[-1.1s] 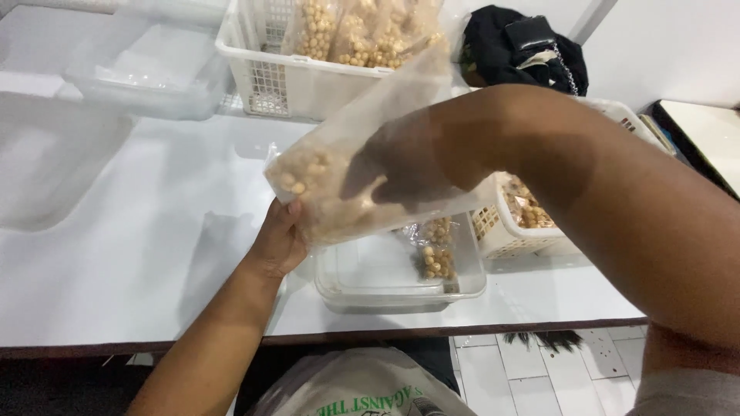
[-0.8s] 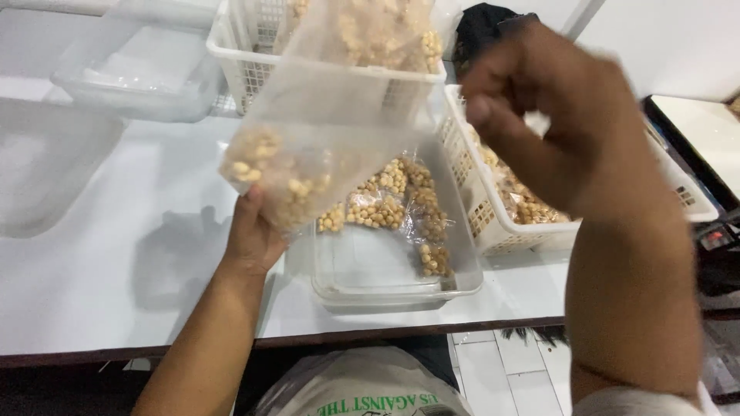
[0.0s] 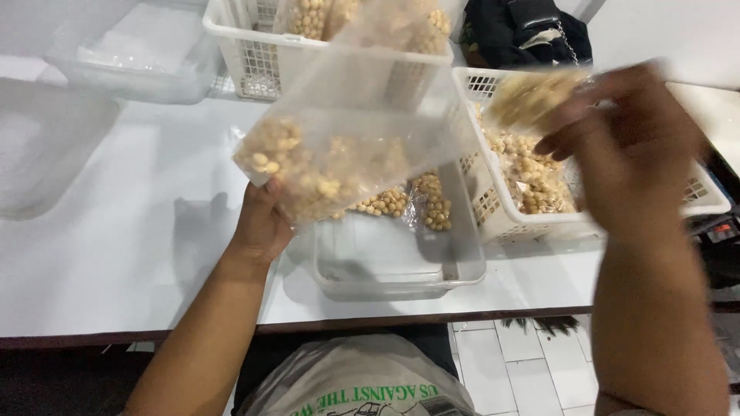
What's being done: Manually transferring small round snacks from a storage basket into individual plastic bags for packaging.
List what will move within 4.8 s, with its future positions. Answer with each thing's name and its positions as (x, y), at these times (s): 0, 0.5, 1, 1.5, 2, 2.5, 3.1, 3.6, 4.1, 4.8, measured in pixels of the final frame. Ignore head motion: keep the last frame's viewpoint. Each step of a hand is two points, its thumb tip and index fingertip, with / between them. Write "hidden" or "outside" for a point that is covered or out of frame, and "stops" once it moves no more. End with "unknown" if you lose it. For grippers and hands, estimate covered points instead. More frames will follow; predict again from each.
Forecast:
large translucent plastic bag: (347, 133) (371, 160) (364, 165) (325, 107) (329, 112) (338, 110) (365, 157) (372, 177) (329, 117) (337, 128)
small packet of round snacks: (535, 99) (372, 179) hidden hidden hidden hidden hidden hidden hidden hidden
small packet of round snacks: (436, 213) (436, 213) (436, 213) (436, 213) (438, 193) (440, 179) (427, 159) (338, 182) hidden hidden
small packet of round snacks: (384, 202) (384, 202) (384, 202) (384, 202) (384, 202) (384, 202) (384, 202) (384, 202) (384, 202) (504, 125)
left hand: (277, 180)/(296, 143) (297, 195)/(310, 156) (285, 190)/(313, 160) (256, 169)/(292, 144) (259, 165)/(284, 142) (262, 159)/(293, 138) (285, 185)/(299, 151) (295, 186)/(303, 149) (255, 165)/(264, 133) (270, 169)/(273, 136)
right hand: (550, 112)/(562, 116) (407, 192)/(398, 183) (384, 212)/(345, 194) (482, 129)/(477, 140) (428, 227)/(430, 220) (491, 168)/(453, 167) (456, 156)/(442, 148) (371, 186)/(344, 167) (428, 132)/(432, 138) (510, 141)/(497, 120)

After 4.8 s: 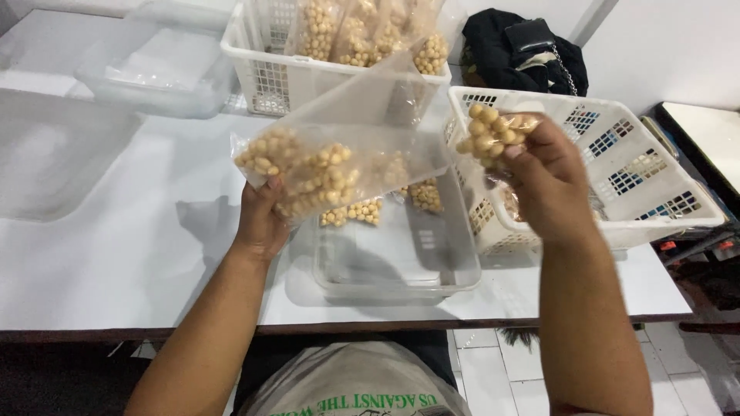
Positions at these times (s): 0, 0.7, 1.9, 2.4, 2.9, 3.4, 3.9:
large translucent plastic bag: (341, 139) (352, 165) (367, 178) (347, 155) (322, 122) (340, 138) (348, 175)
small packet of round snacks: (491, 134) (337, 156) hidden hidden hidden hidden hidden
small packet of round snacks: (364, 210) hidden hidden hidden (357, 204) (472, 106) (330, 169)
left hand: (278, 175)/(282, 146) (286, 189)/(298, 156) (306, 196)/(316, 161) (272, 189)/(296, 158) (242, 170)/(262, 149) (260, 181)/(274, 144) (278, 196)/(305, 162)
right hand: (500, 150)/(489, 131) (373, 170)/(350, 138) (355, 184)/(342, 187) (395, 155)/(349, 138) (374, 225)/(360, 203) (473, 119)/(478, 99) (376, 170)/(334, 152)

